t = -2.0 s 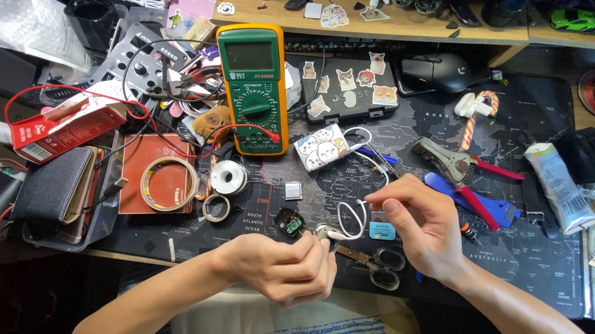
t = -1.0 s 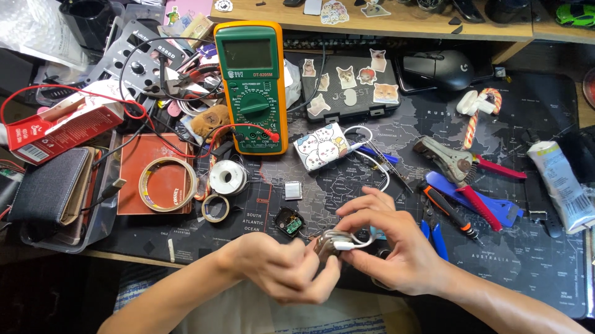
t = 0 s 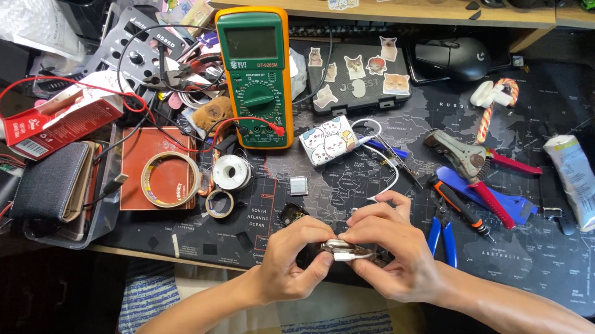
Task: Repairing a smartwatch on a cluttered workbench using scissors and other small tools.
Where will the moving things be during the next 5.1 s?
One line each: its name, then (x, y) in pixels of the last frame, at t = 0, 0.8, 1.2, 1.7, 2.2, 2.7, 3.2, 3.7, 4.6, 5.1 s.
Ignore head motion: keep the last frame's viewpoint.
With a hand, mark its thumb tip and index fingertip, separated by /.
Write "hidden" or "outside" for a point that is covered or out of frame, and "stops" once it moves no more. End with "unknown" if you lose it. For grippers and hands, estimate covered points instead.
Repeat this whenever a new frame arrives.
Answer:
white charging cable: (391, 186) (392, 181) (384, 190) (382, 191) (380, 192) (377, 191) (374, 193) stops

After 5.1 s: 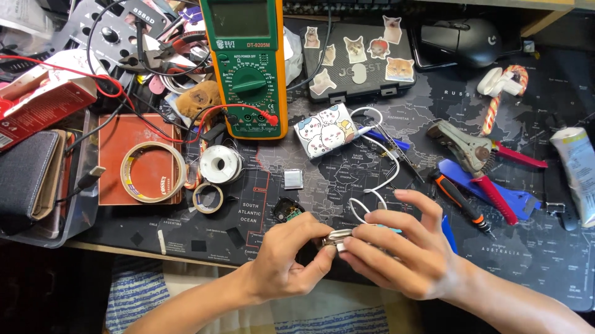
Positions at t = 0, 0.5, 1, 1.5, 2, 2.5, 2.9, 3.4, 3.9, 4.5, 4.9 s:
silver smartwatch: (338, 237) (337, 235) (336, 233) (334, 231) (335, 232) (333, 233) (335, 231) (335, 231) (334, 250) (334, 251) (330, 247)
left hand: (332, 247)/(330, 237) (331, 245)/(328, 238) (330, 243)/(327, 237) (329, 240)/(322, 235) (329, 242)/(323, 236) (328, 243)/(325, 235) (329, 241)/(323, 235) (330, 241)/(324, 235) (324, 259)/(324, 260) (327, 267)/(326, 263) (326, 277)/(320, 251)
right hand: (343, 252)/(350, 245) (342, 250)/(347, 246) (344, 246)/(348, 243) (346, 250)/(350, 248) (340, 250)/(346, 246) (344, 247)/(345, 237) (341, 245)/(346, 240) (344, 245)/(345, 238) (355, 275)/(362, 262) (350, 265)/(357, 278) (366, 263)/(357, 274)

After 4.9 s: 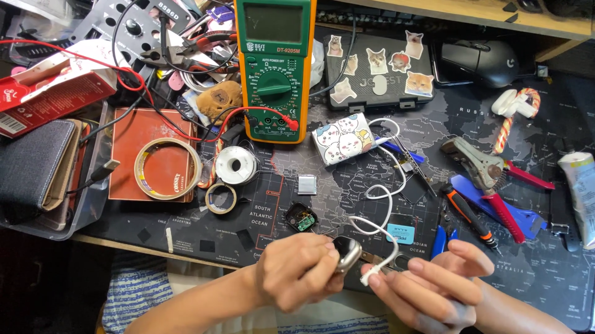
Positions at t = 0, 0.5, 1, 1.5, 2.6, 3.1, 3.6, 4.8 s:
silver smartwatch: (346, 253) (350, 255) (347, 254) (347, 259) (359, 282) (362, 290) (364, 294) (357, 267)
left hand: (341, 283)/(335, 257) (345, 276)/(339, 255) (343, 275)/(337, 256) (347, 279)/(345, 271) (348, 302)/(355, 275) (353, 310)/(365, 262) (355, 315)/(366, 267) (348, 282)/(366, 250)
right hand: (381, 272)/(370, 282) (387, 273)/(366, 270) (367, 281)/(388, 274) (375, 270)/(364, 260) (381, 293)/(372, 271) (388, 297)/(375, 280) (393, 298)/(377, 284) (378, 278)/(367, 258)

